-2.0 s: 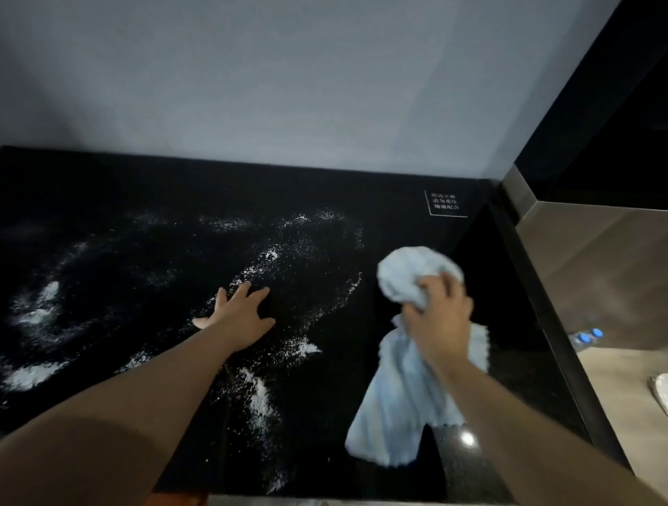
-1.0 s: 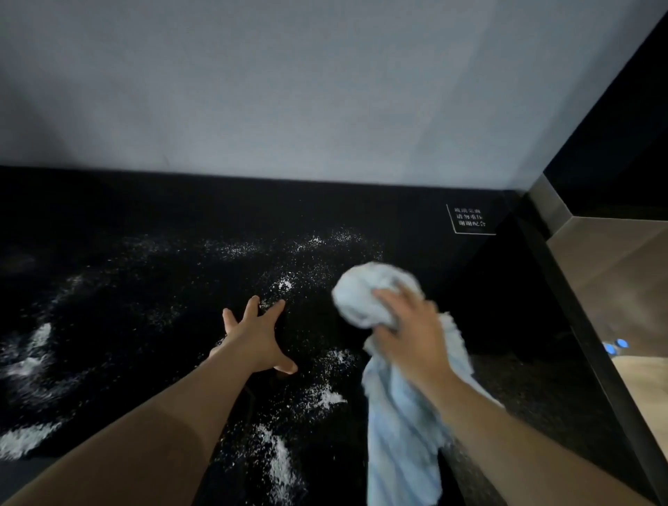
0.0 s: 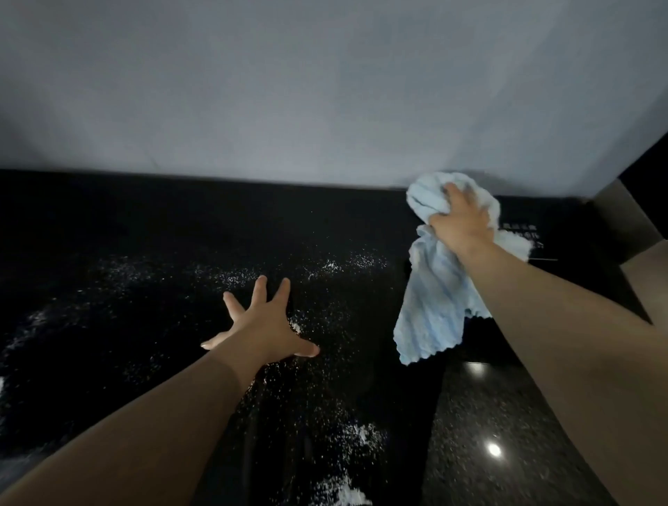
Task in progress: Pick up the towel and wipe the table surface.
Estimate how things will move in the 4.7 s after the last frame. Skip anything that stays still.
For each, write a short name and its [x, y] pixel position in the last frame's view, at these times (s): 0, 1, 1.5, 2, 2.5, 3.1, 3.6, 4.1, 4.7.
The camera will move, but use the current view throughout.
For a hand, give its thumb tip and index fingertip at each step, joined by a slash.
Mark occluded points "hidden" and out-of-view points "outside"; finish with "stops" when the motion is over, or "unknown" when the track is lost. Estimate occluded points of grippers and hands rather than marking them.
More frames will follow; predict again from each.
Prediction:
light blue striped towel: [449, 263] [442, 284] [425, 248] [439, 258] [451, 286] [423, 380] [431, 394] [479, 396] [481, 433]
left hand: [319, 349]/[285, 276] [319, 351]/[287, 271] [319, 352]/[290, 270] [318, 352]/[289, 267] [318, 349]/[289, 266] [313, 349]/[290, 268] [311, 346]/[293, 271] [312, 345]/[299, 298] [283, 386]/[282, 340]
right hand: [434, 219]/[442, 186] [409, 235]/[413, 206] [407, 197]/[417, 176] [405, 208]/[409, 182] [405, 231]/[413, 209] [350, 364]/[338, 327] [364, 364]/[356, 324] [411, 322]/[417, 296] [426, 352]/[447, 320]

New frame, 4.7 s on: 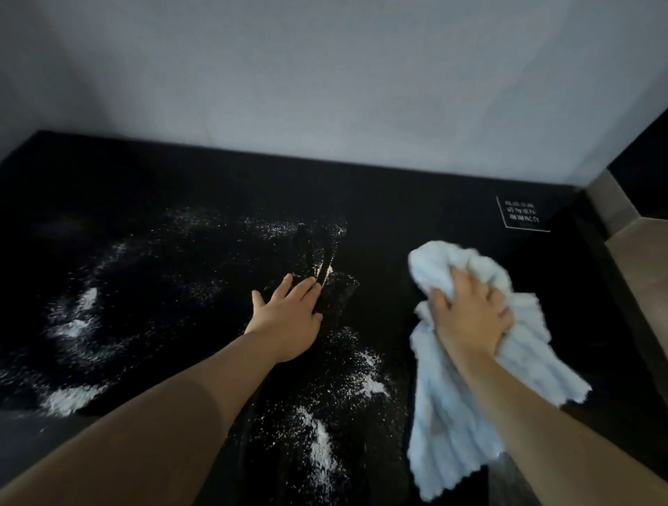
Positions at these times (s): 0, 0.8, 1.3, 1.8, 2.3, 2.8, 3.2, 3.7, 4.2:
light blue striped towel: [478, 355] [442, 325] [457, 357] [436, 395] [408, 478] outside outside outside outside
left hand: [319, 309]/[317, 277] [305, 327]/[312, 293] [293, 342]/[298, 309] [282, 373]/[295, 340] [273, 434]/[274, 382] outside outside outside outside
right hand: [436, 291]/[454, 268] [412, 262]/[417, 234] [410, 303]/[402, 271] [376, 350]/[362, 311] [341, 463]/[310, 425] outside outside outside outside

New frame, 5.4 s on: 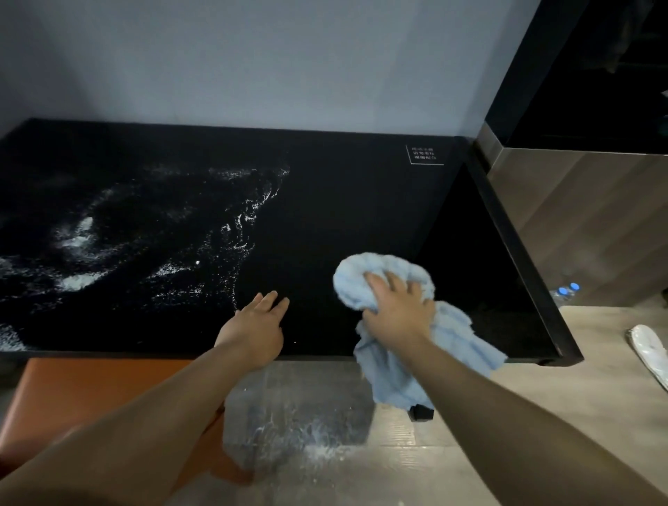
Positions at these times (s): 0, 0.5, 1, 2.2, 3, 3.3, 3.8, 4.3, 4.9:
light blue striped towel: [405, 332] [403, 365] [326, 358] [290, 368] [239, 371] [265, 316] [303, 237] [320, 186] [306, 171]
left hand: [279, 322]/[282, 294] [234, 335]/[245, 305] [176, 324]/[185, 291] [122, 341]/[156, 311] [124, 323]/[150, 295] [141, 285]/[154, 254] [196, 219]/[193, 193] [207, 202]/[196, 172] [206, 203]/[200, 165]
right hand: [367, 305]/[368, 271] [379, 321]/[393, 288] [338, 303]/[364, 272] [268, 304]/[266, 279] [244, 304]/[244, 282] [268, 268]/[289, 238] [302, 184]/[312, 166] [309, 146]/[314, 130] [269, 147]/[270, 150]

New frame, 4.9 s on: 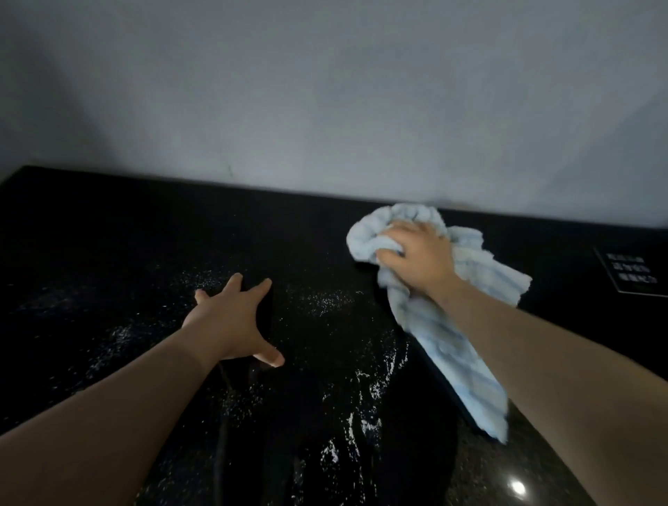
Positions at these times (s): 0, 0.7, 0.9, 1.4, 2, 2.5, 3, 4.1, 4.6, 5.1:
light blue striped towel: [444, 297] [451, 338] [452, 309] [452, 313] [437, 309] [412, 300] [402, 279] [395, 287] [397, 294] [412, 299]
right hand: [381, 248]/[378, 247] [377, 270]/[377, 269] [390, 239]/[390, 217] [388, 243]/[387, 221] [380, 253]/[386, 219] [349, 252]/[342, 226] [340, 240]/[334, 215] [324, 246]/[316, 242] [330, 248]/[315, 239] [349, 268]/[334, 270]

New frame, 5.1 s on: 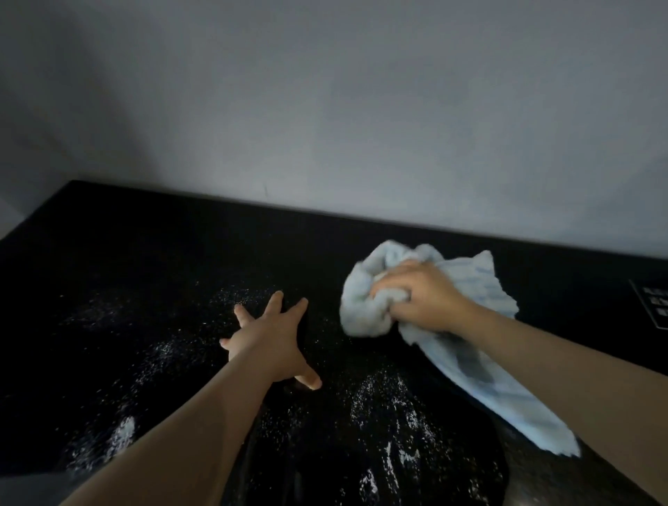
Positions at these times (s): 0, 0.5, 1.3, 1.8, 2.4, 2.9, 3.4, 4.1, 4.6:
light blue striped towel: [449, 329] [476, 389] [535, 496] outside [488, 458] [486, 460] outside outside outside
left hand: [318, 385]/[304, 294] [303, 383]/[302, 328] [310, 460]/[316, 397] [304, 489]/[313, 419] [296, 480]/[282, 475] [284, 466]/[285, 405] [290, 504]/[285, 449] outside/[301, 469] outside/[291, 489]
right hand: [386, 295]/[368, 294] [403, 345]/[376, 332] [451, 447]/[455, 389] outside/[416, 444] [418, 391]/[424, 337] [405, 422]/[386, 368] [507, 460]/[517, 396] outside outside/[409, 505]

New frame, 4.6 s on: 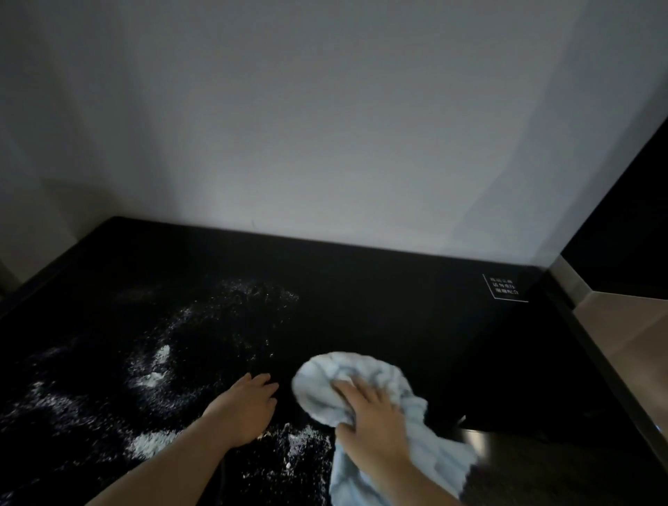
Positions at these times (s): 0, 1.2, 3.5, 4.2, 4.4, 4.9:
light blue striped towel: [378, 433] [445, 398] [268, 502] [338, 456] [266, 483] outside
left hand: [268, 394]/[268, 383] [272, 374]/[272, 366] [150, 466]/[158, 458] [156, 458]/[170, 447] [161, 444]/[180, 423] [134, 466]/[165, 430]
right hand: [339, 418]/[334, 370] [414, 352]/[432, 330] [263, 454]/[275, 405] [323, 407]/[349, 370] [236, 455]/[233, 407] [214, 488]/[217, 435]

